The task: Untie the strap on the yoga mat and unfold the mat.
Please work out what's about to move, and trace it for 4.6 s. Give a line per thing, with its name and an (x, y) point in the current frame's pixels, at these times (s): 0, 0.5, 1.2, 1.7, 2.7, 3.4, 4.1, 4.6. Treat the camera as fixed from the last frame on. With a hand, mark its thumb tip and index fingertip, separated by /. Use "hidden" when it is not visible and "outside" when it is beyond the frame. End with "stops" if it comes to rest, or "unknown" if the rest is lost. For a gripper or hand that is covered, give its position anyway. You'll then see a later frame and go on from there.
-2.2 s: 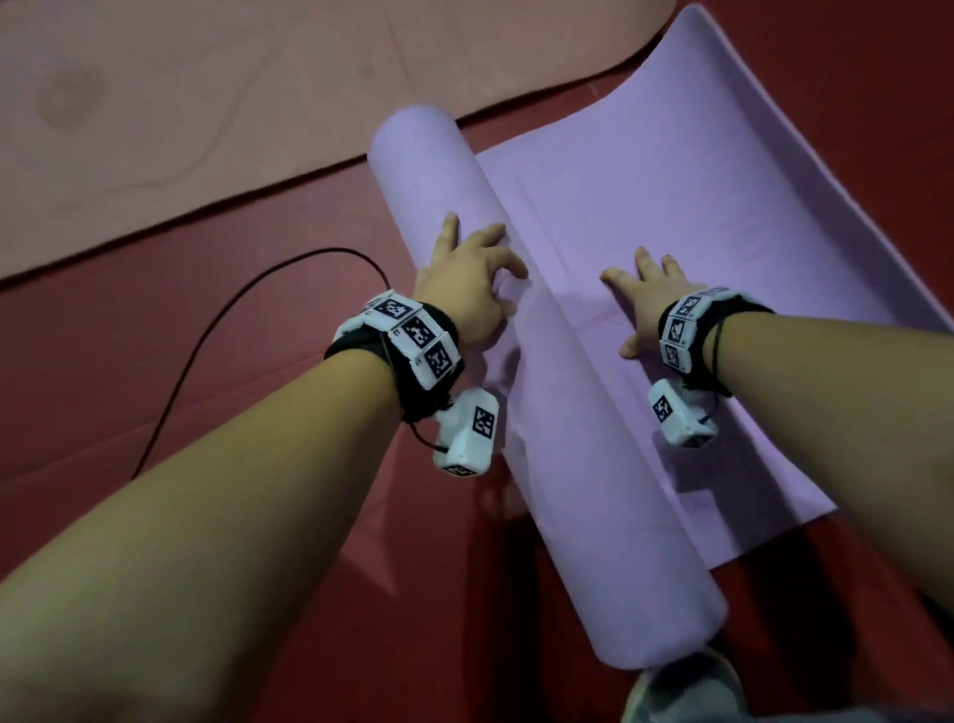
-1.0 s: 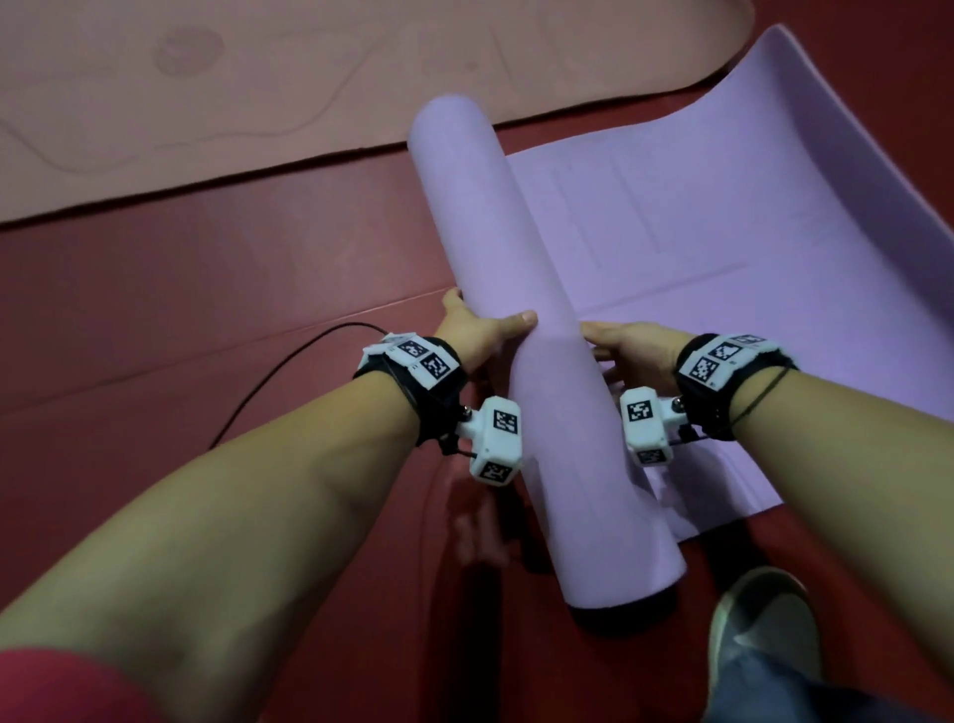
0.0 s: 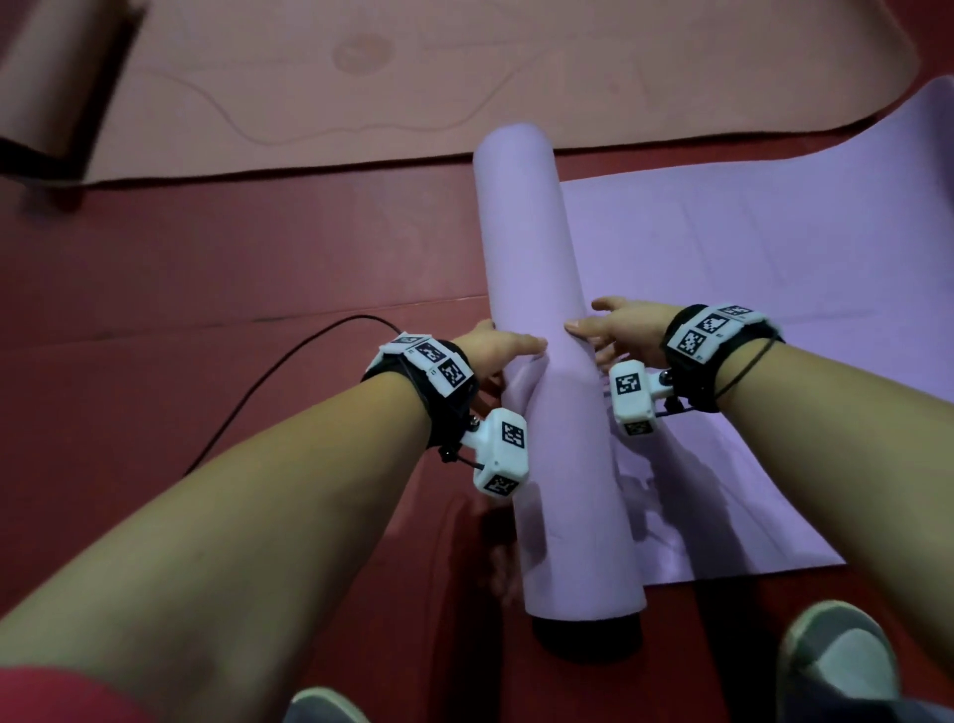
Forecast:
purple yoga mat: (626, 350) (563, 362) (535, 363) (475, 358) (388, 340) (416, 335) (350, 372) (210, 380)
left hand: (546, 345)/(506, 337) (458, 355)/(403, 321) (416, 336)/(372, 288) (325, 354)/(333, 304) (273, 365)/(224, 338) (261, 415)/(228, 355) (197, 394)/(181, 370) (119, 413)/(132, 375)
right hand: (564, 329)/(584, 311) (481, 331)/(471, 298) (439, 369)/(429, 348) (391, 382)/(384, 331) (271, 383)/(333, 325) (305, 367)/(343, 370) (296, 393)/(304, 371) (183, 394)/(176, 387)

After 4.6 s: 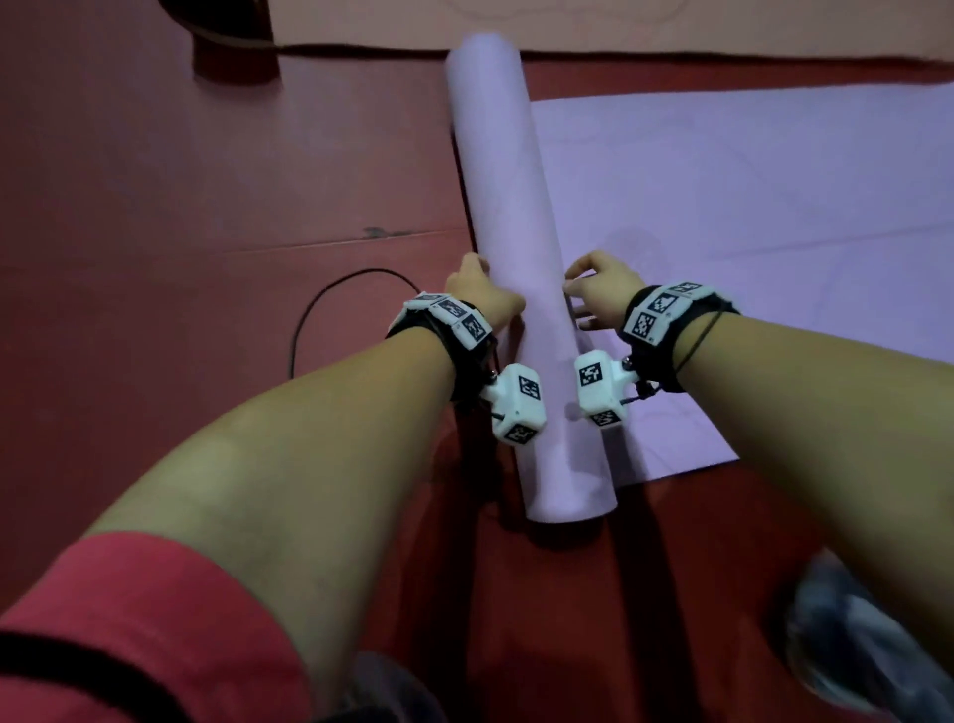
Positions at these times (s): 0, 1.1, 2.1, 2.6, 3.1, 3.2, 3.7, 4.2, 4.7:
purple yoga mat: (641, 268) (550, 283) (527, 287) (450, 288) (431, 270) (427, 268) (371, 311) (282, 320) (212, 347)
left hand: (519, 305)/(488, 272) (436, 329)/(358, 261) (385, 346)/(286, 264) (305, 354)/(257, 268) (327, 390)/(279, 310) (322, 391)/(263, 315) (188, 390)/(118, 341) (86, 405)/(64, 354) outside
right hand: (568, 287)/(566, 279) (423, 269)/(421, 245) (370, 297)/(376, 280) (356, 298)/(335, 266) (281, 287)/(313, 275) (285, 287)/(316, 276) (297, 297)/(322, 280) (153, 357)/(137, 352) outside

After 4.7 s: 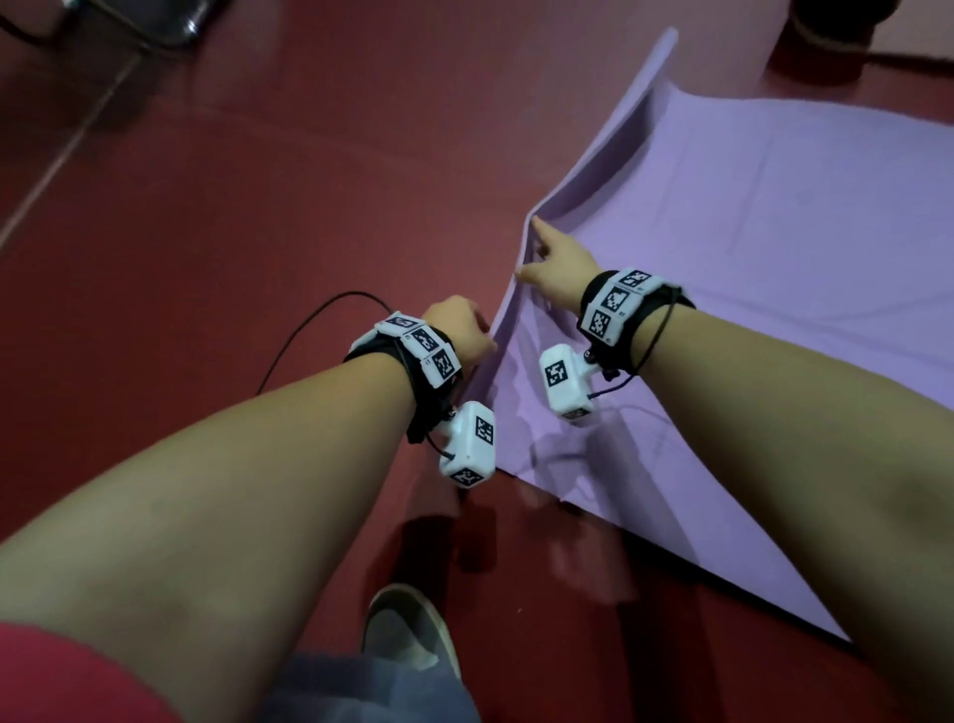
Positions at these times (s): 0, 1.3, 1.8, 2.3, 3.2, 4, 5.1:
purple yoga mat: (730, 313) (697, 293) (666, 304) (687, 290) (699, 276) (710, 303) outside
left hand: (494, 348)/(487, 335) (476, 327)/(457, 336) (479, 330)/(459, 337) (508, 303)/(501, 283) (564, 281)/(557, 198) (563, 278)/(553, 208) (577, 357)/(581, 310)
right hand: (523, 269)/(527, 225) (519, 287)/(505, 264) (526, 237)/(523, 211) (542, 233)/(529, 187) (566, 180)/(552, 152) (548, 203)/(546, 170) (648, 317)/(671, 253)

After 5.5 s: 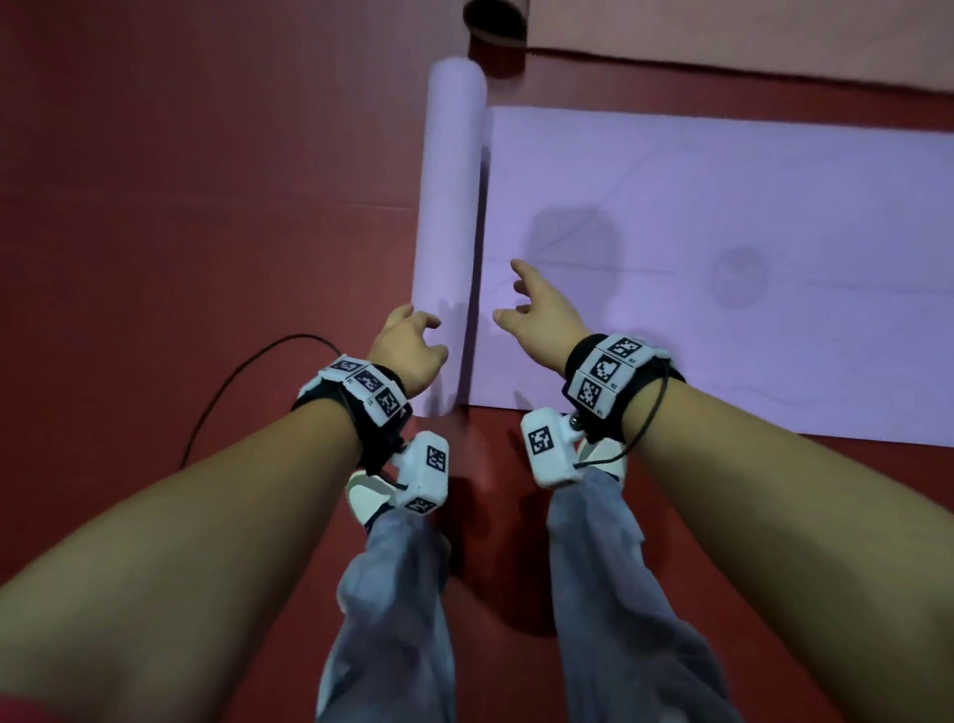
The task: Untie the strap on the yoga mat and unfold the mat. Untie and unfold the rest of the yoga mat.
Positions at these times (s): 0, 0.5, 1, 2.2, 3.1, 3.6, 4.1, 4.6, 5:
left hand: (437, 347)/(432, 321) (740, 260)/(725, 232) outside outside outside outside outside outside outside
right hand: (495, 310)/(514, 261) (882, 284)/(905, 244) outside outside outside outside outside outside outside

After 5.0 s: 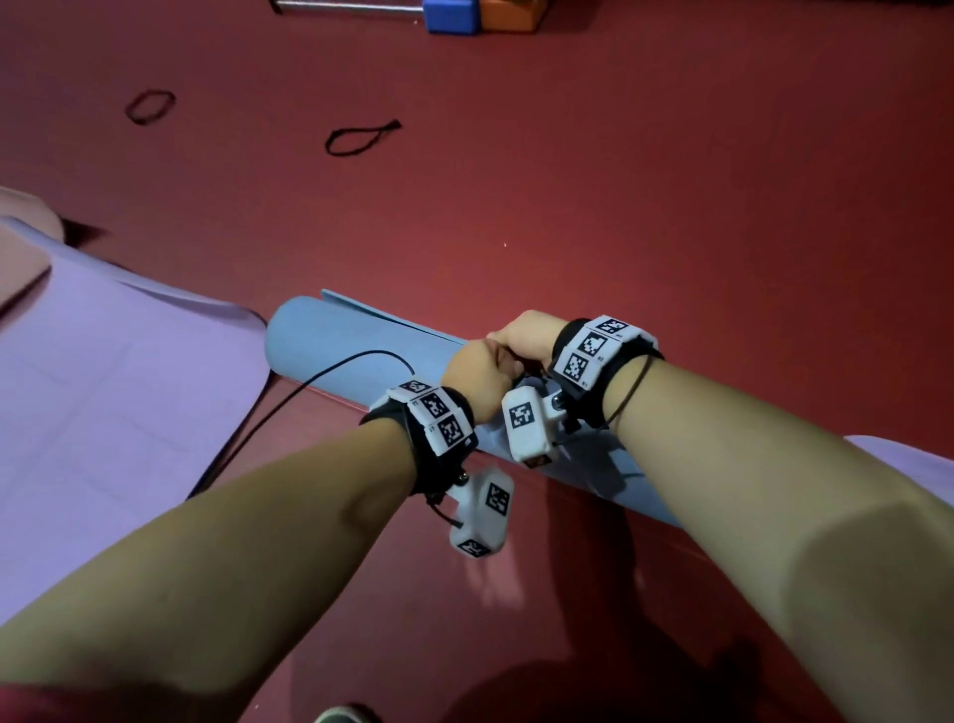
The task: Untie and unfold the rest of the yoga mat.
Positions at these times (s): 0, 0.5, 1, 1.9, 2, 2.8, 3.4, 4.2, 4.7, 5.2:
blue yoga mat: (499, 405) (489, 411) (476, 407) (457, 381) (457, 379) (472, 373) (476, 357) (467, 339) (474, 388) (533, 409)
black loop strap: (507, 365) (482, 396) (483, 390) (635, 340) (634, 340) (655, 325) (708, 304) (756, 359) (682, 265) (613, 303)
left hand: (510, 369)/(499, 385) (435, 441)/(483, 346) (444, 452)/(474, 349) (457, 435)/(448, 344) (467, 433)/(451, 340) (567, 405)/(565, 310) (557, 405)/(561, 298) (533, 392)/(551, 287) (546, 448)/(588, 351) (585, 480)/(644, 395)
right hand: (490, 341)/(499, 351) (502, 362)/(497, 373) (512, 343)/(506, 364) (654, 305)/(661, 320) (649, 304)/(656, 318) (681, 289)/(694, 302) (727, 276)/(727, 299) (762, 328)/(762, 361) (692, 276)/(690, 281) (633, 293)/(648, 305)

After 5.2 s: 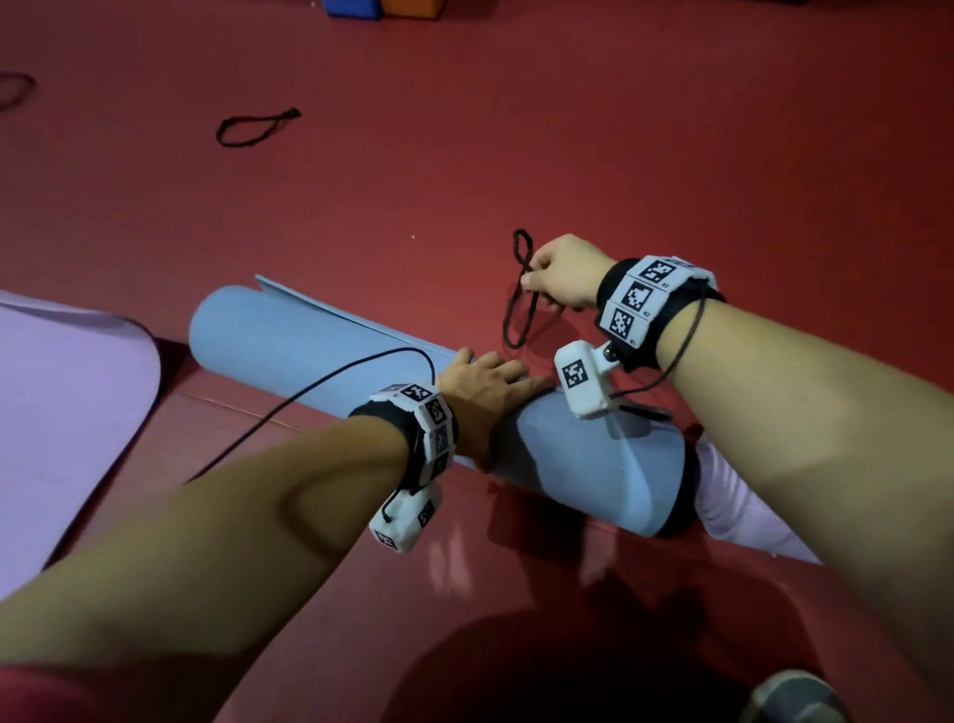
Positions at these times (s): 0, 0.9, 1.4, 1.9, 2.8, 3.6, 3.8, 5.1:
blue yoga mat: (440, 402) (444, 408) (434, 427) (427, 458) (429, 512) (400, 496) (387, 511) (412, 572)
black loop strap: (520, 291) (606, 244) (606, 244) (606, 244) (606, 244) (606, 244) (606, 244) hidden
left hand: (490, 469)/(542, 379) (405, 446)/(444, 357) (387, 477)/(427, 385) (411, 467)/(410, 414) (372, 584)/(396, 533) (415, 496)/(372, 508) (389, 515)/(370, 533) (363, 653)/(287, 656)
right hand: (524, 280)/(537, 290) (511, 370)/(507, 358) (514, 344)/(509, 337) (494, 371)/(503, 362) (508, 374)/(514, 371) (416, 433)/(393, 382) (404, 463)/(392, 383) (405, 550)/(383, 479)

